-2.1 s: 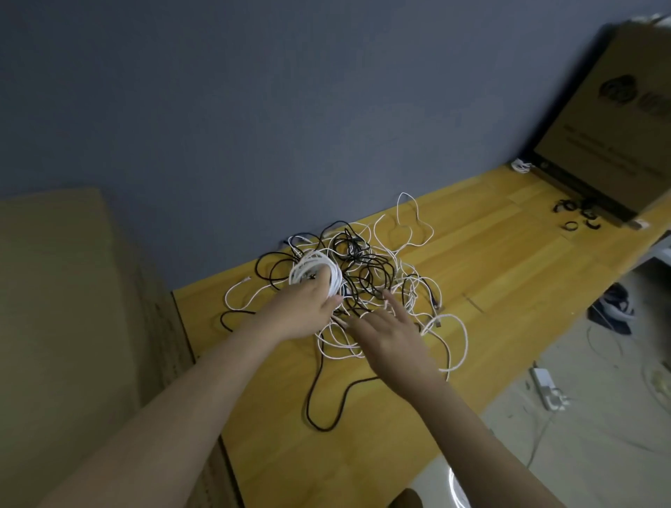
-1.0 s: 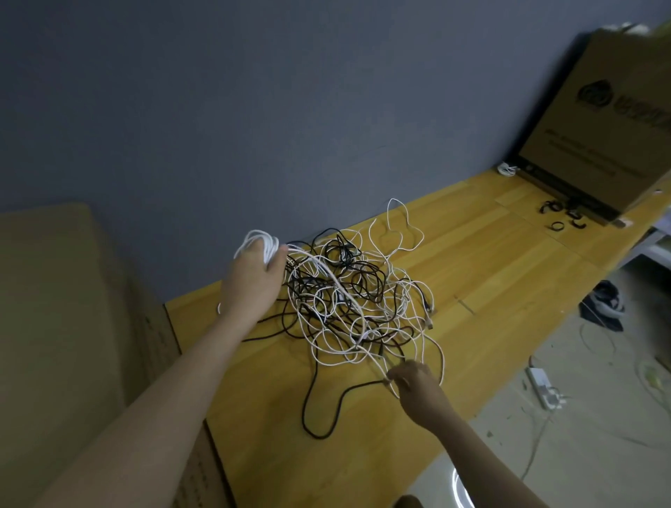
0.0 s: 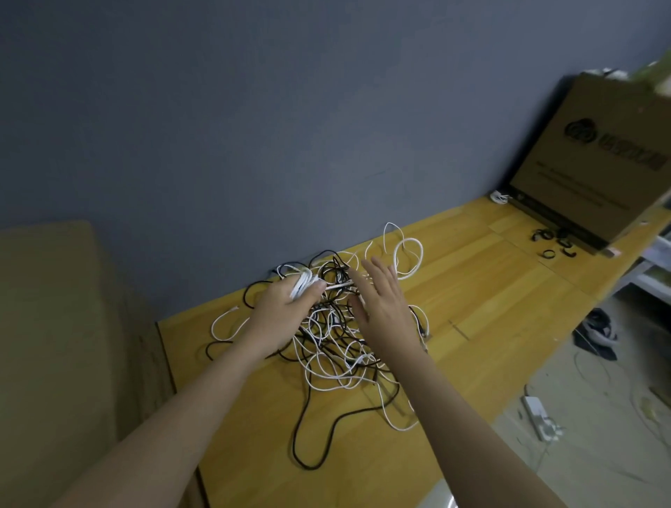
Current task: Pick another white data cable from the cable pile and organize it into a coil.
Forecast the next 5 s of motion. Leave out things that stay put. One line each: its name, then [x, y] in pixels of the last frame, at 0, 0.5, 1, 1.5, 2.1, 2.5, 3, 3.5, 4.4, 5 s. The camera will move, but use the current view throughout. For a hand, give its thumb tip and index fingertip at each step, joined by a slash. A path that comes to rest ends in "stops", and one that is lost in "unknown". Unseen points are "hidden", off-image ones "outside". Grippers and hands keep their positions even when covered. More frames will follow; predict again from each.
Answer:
white data cable: [302, 284] [327, 313] [313, 303] [312, 294] [287, 273] [274, 267] [316, 297] [341, 315] [309, 294] [342, 339]
left hand: [321, 279]/[310, 304] [329, 278]/[319, 310] [306, 263]/[305, 297] [301, 258]/[306, 292] [268, 245]/[287, 270] [294, 263]/[296, 273] [338, 304]/[327, 316] [361, 315]/[348, 336] [341, 302]/[325, 308] [370, 349]/[344, 359]
right hand: [357, 295]/[353, 271] [347, 305]/[339, 298] [379, 306]/[373, 297] [381, 358]/[375, 356] [364, 356]/[359, 345] [323, 388]/[337, 391] [377, 307]/[381, 307] [360, 289]/[377, 308] [323, 371]/[314, 364] [374, 339]/[370, 342]

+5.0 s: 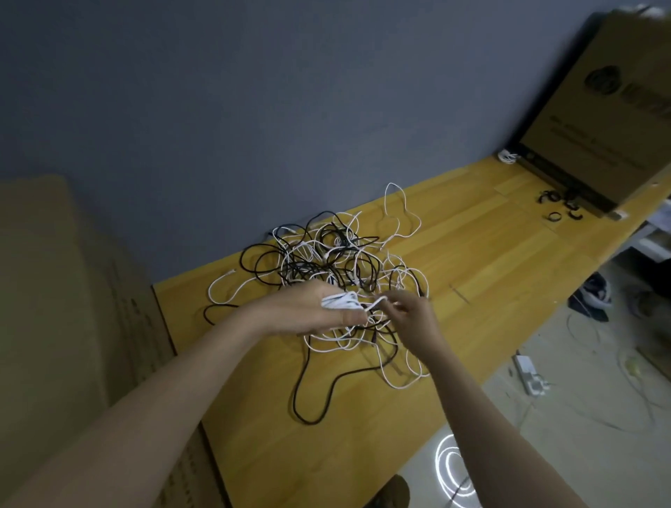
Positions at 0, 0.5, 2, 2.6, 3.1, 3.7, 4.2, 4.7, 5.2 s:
white data cable: [342, 302] [308, 254] [299, 255] [331, 294] [316, 255] [325, 277] [306, 251] [307, 259] [325, 282]
left hand: [371, 312]/[344, 322] [327, 253]/[319, 275] [330, 273]/[316, 266] [359, 317]/[344, 311] [340, 252]/[325, 273] [330, 249]/[319, 270] [293, 219]/[297, 241] [331, 269]/[329, 269] [341, 282]/[332, 299]
right hand: [375, 301]/[371, 304] [338, 348]/[342, 373] [324, 328]/[316, 320] [356, 319]/[352, 320] [393, 226]/[377, 244] [331, 274]/[332, 264] [345, 310]/[333, 280] [292, 353]/[305, 352] [354, 293]/[351, 287]

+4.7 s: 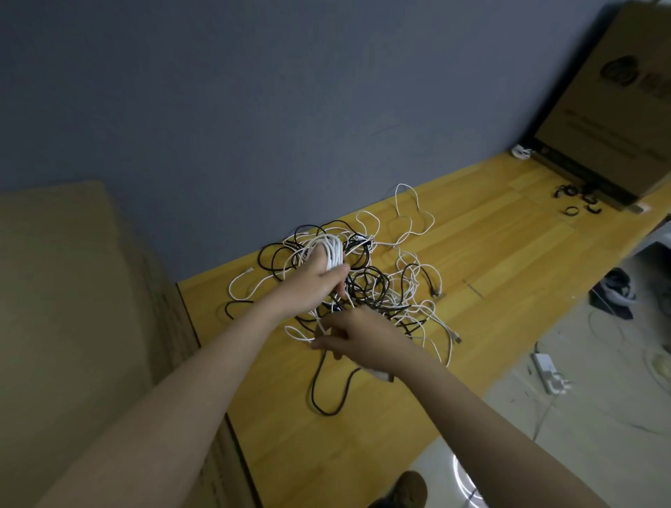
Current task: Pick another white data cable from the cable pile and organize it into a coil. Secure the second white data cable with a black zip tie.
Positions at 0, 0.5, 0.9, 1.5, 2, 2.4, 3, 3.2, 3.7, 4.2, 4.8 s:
white data cable: [324, 253] [341, 275] [347, 290] [340, 297] [371, 298] [399, 306] [552, 281] [623, 270] [650, 224] [620, 189] [592, 183]
left hand: [347, 262]/[345, 263] [356, 275]/[348, 291] [357, 252]/[347, 288] [351, 240]/[339, 287] [341, 270]/[328, 295] [331, 282]/[329, 295] [494, 241]/[484, 250] [562, 226]/[551, 234] [601, 196]/[594, 202] [576, 180]/[575, 183] [556, 189]/[553, 193]
right hand: [311, 342]/[323, 342] [370, 283]/[367, 278] [368, 267]/[371, 268] [350, 276]/[338, 276] [388, 270]/[377, 281] [414, 278]/[402, 289] [574, 263]/[558, 272] [644, 253]/[630, 261] [670, 209]/[655, 215] [627, 179]/[622, 185] [592, 173]/[584, 178]

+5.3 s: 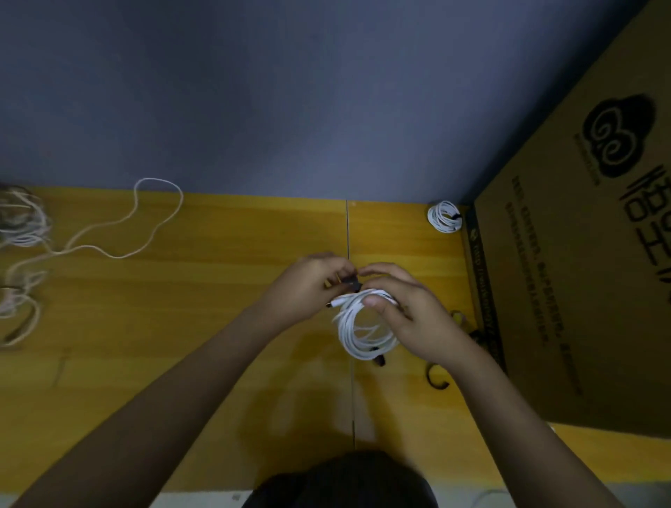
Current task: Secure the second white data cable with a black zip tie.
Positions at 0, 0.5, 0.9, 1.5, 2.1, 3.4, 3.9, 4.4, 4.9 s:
white data cable: [367, 325] [274, 365] [256, 362] [248, 358] [267, 340] [249, 344] [261, 357] [253, 351] [257, 352]
black cable tie: [351, 282] [267, 299] [237, 298] [256, 320] [268, 309] [257, 297] [272, 307] stops
left hand: [354, 284]/[355, 277] [265, 283]/[269, 283] [244, 284]/[254, 289] [254, 322]/[262, 321] [263, 294]/[275, 281] [256, 290]/[272, 266] [270, 298]/[271, 296] [266, 292]/[268, 292] [265, 302]/[266, 293]
right hand: [364, 295]/[351, 294] [274, 322]/[267, 328] [261, 314]/[255, 327] [259, 315]/[256, 319] [249, 350]/[276, 273] [253, 311]/[268, 297] [274, 285]/[274, 288] [272, 267]/[267, 278] [272, 275]/[287, 257]

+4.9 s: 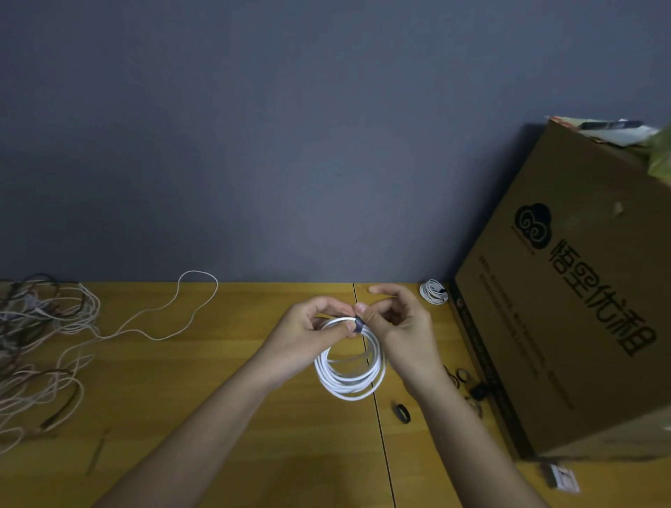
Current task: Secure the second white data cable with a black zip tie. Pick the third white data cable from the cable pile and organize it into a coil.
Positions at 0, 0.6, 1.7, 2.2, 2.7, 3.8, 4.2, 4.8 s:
white data cable: [350, 359] [355, 355] [408, 309] [412, 290] [420, 288] hidden hidden hidden
black cable tie: [359, 326] [366, 323] [419, 303] [422, 287] [426, 287] hidden hidden hidden
white data cable: hidden hidden hidden hidden hidden [38, 398] [46, 421] outside
left hand: [353, 323]/[356, 316] [362, 326]/[354, 294] [391, 288]/[384, 286] [351, 307]/[350, 306] [358, 304]/[355, 306] outside outside outside
right hand: [356, 306]/[365, 294] [364, 327]/[355, 307] [417, 304]/[412, 303] [420, 288]/[424, 292] [422, 298]/[422, 293] [87, 395]/[86, 387] [64, 430]/[58, 418] outside

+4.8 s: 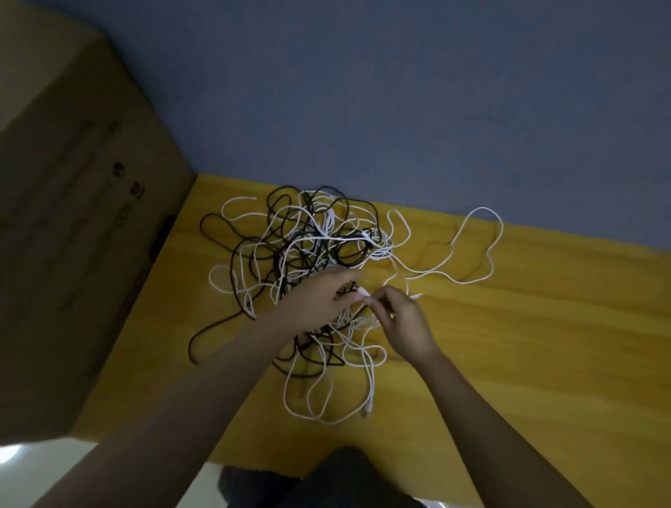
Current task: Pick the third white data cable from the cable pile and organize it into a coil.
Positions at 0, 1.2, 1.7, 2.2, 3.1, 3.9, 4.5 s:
white data cable: [369, 297] outside outside outside [217, 125] [115, 273] [180, 264]
left hand: [359, 291]/[362, 273] [265, 18]/[264, 26] outside outside [152, 134]/[156, 143] [188, 251]/[192, 263] [190, 228]/[183, 257]
right hand: [367, 298]/[371, 305] [454, 121]/[412, 136] [402, 147]/[385, 156] outside [286, 238]/[295, 252] [138, 277]/[120, 264] [211, 294]/[215, 302]

